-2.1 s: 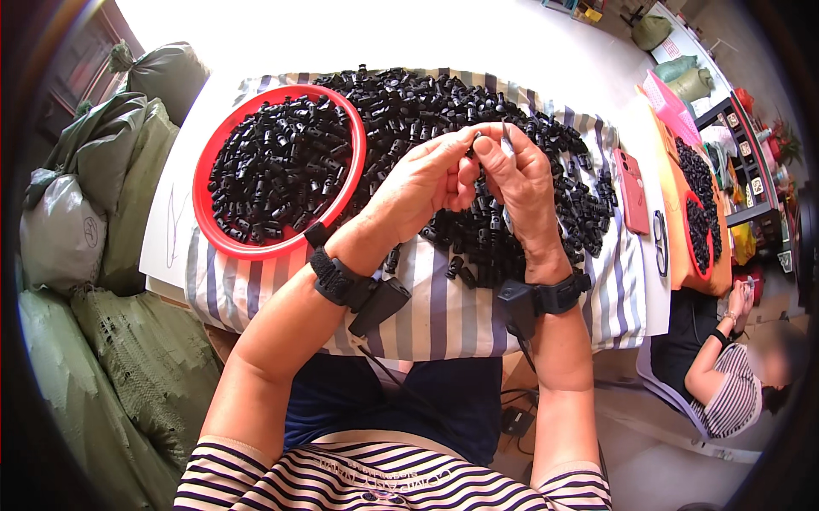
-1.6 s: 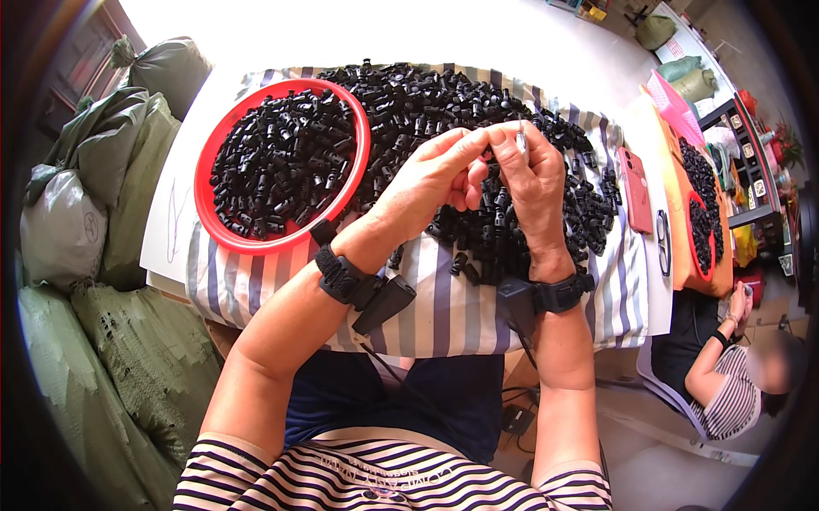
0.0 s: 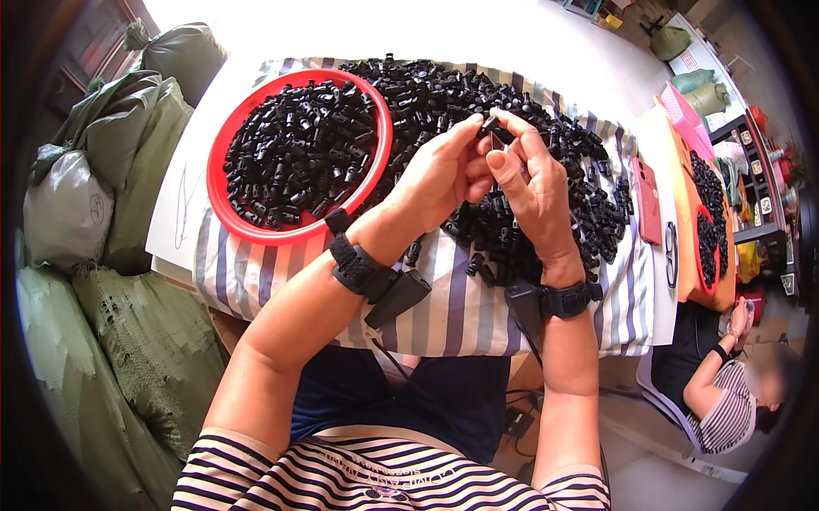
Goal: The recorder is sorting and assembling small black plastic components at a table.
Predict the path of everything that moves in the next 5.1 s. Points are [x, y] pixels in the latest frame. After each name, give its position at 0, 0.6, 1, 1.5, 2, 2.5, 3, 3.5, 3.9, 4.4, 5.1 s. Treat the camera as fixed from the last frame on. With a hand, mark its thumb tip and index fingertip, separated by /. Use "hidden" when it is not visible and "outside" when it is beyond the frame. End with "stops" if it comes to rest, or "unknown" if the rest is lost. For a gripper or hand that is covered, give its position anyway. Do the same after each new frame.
round red plastic tray: [299, 156] [299, 156] [299, 156] [299, 156] [299, 156] [299, 156] [315, 138] [320, 132] [290, 146] [213, 211] [240, 368]
batch of black plastic parts: [301, 153] [301, 153] [301, 153] [301, 153] [301, 153] [301, 153] [318, 137] [326, 130] [300, 142] [231, 192] [256, 353]
small metal blade tool: [496, 142] [499, 140] [506, 133] [532, 133] hidden hidden hidden hidden hidden hidden [539, 181]
small black plastic part: [490, 125] [496, 131] [496, 132] [365, 89] hidden hidden hidden hidden hidden hidden hidden
left hand: [478, 117]/[487, 145] [481, 122]/[492, 151] [483, 123]/[488, 156] [353, 88]/[373, 101] [249, 174]/[268, 176] [292, 308]/[314, 327] [309, 320]/[332, 341] [309, 322]/[328, 345] [302, 326]/[322, 351] [350, 483]/[367, 472] outside/[429, 509]
right hand: [493, 153]/[500, 120] [486, 153]/[500, 121] [496, 148]/[507, 119] [521, 144]/[535, 130] [497, 153]/[512, 128] [402, 134]/[413, 114] [394, 109]/[412, 100] [404, 96]/[420, 99] [376, 106]/[389, 113] [315, 173]/[292, 174] [269, 337]/[270, 332]

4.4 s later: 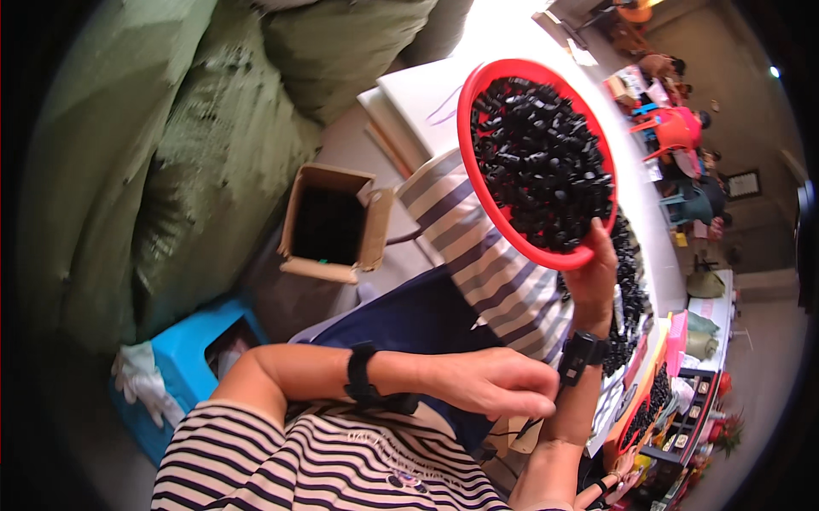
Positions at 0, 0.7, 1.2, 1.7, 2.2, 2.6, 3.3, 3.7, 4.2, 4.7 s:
round red plastic tray: [537, 164] [336, 253] [363, 242] [352, 232] [336, 226] [334, 228] [317, 276] [502, 153] [524, 155] [524, 155]
batch of black plastic parts: [540, 164] [338, 251] [365, 241] [323, 226] [321, 225] [316, 222] [333, 215] [333, 215] hidden hidden
small metal blade tool: hidden [618, 306] [618, 306] [618, 306] [618, 306] [618, 306] [618, 306] [618, 306] [615, 298] [612, 290]
left hand: [547, 409]/[530, 411] [496, 489]/[492, 473] [505, 473]/[504, 459] [511, 464]/[510, 450] [517, 455]/[512, 442] [516, 452]/[511, 439] [505, 465]/[494, 450] [507, 451]/[498, 441] [552, 342]/[528, 350] [537, 327]/[516, 339]
right hand: [596, 220]/[577, 201] [399, 256]/[390, 250] [405, 246]/[403, 239] [379, 227]/[404, 206] [358, 259]/[363, 217] [350, 259]/[360, 233] [357, 298]/[378, 266] [523, 220]/[549, 209] [619, 286]/[623, 279] [607, 297]/[615, 295]

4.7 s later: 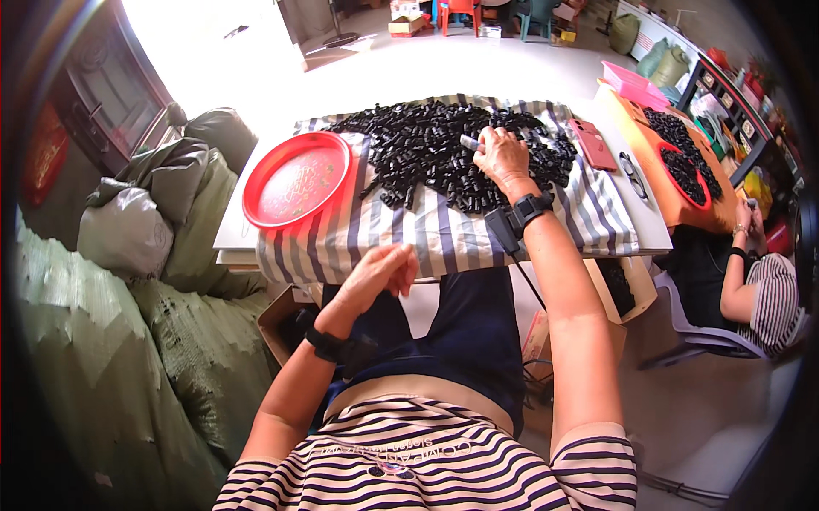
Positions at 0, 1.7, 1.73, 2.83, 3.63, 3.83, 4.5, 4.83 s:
small metal blade tool: [471, 143] hidden hidden [456, 160] [431, 181] [429, 183] [439, 176] [434, 178]
left hand: [406, 246]/[411, 269] [346, 251]/[357, 253] [346, 251]/[358, 253] [391, 164]/[404, 170] [409, 179]/[434, 178] [405, 183]/[428, 182] [409, 181]/[426, 191] [405, 181]/[417, 189]
right hand: [480, 151]/[484, 141] [587, 248]/[577, 250] [589, 249]/[578, 248] [444, 170]/[457, 164] [417, 187]/[416, 185] stops

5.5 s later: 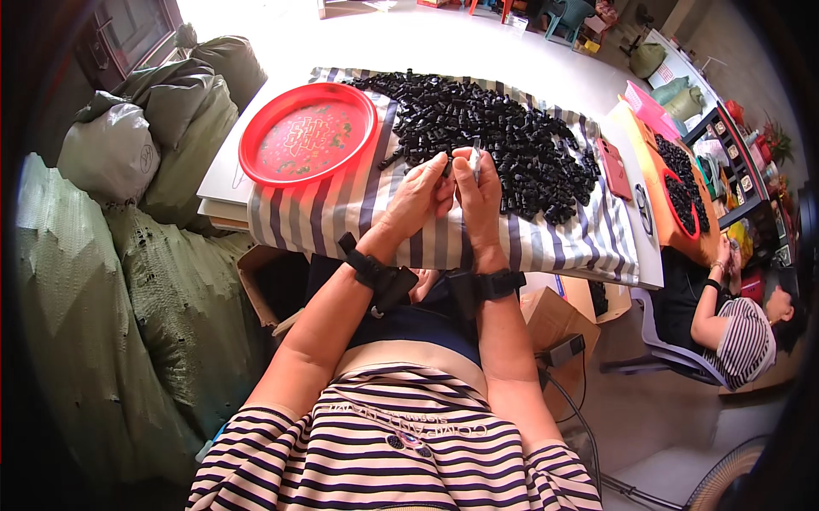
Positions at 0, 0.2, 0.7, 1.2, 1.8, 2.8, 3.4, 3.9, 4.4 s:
small metal blade tool: [475, 161] [462, 157] [463, 171] [464, 178] [453, 175] [444, 187] [472, 171] stops
small black plastic part: [449, 164] [436, 160] [432, 158] [434, 160] [443, 163] [310, 121] stops
small black plastic part: hidden hidden hidden hidden hidden hidden [451, 164] [449, 170] [444, 180]
left hand: [439, 153]/[457, 173] [430, 150]/[440, 174] [423, 148]/[436, 172] [425, 149]/[440, 170] [433, 153]/[449, 164] [390, 138]/[402, 147] [440, 166]/[453, 176] [438, 164]/[461, 173] [442, 165]/[464, 173]
right hand: [461, 159]/[455, 160] [462, 166]/[459, 161] [446, 171]/[465, 164] [450, 175]/[469, 167] [438, 179]/[452, 157] [432, 189]/[445, 173] [452, 171]/[452, 158] [443, 173]/[447, 170] [449, 171]/[447, 178]

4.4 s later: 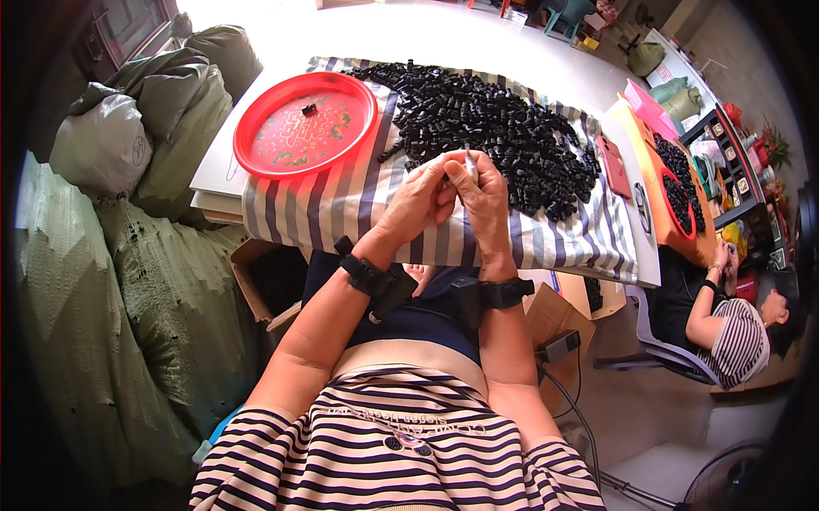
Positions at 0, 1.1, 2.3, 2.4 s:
small metal blade tool: [470, 164] [449, 168] [458, 173] [458, 173]
left hand: [445, 157]/[467, 166] [427, 151]/[445, 161] [429, 151]/[439, 171] [429, 151]/[438, 172]
right hand: [452, 164]/[449, 171] [437, 178]/[446, 152] [438, 174]/[453, 155] [440, 174]/[455, 157]

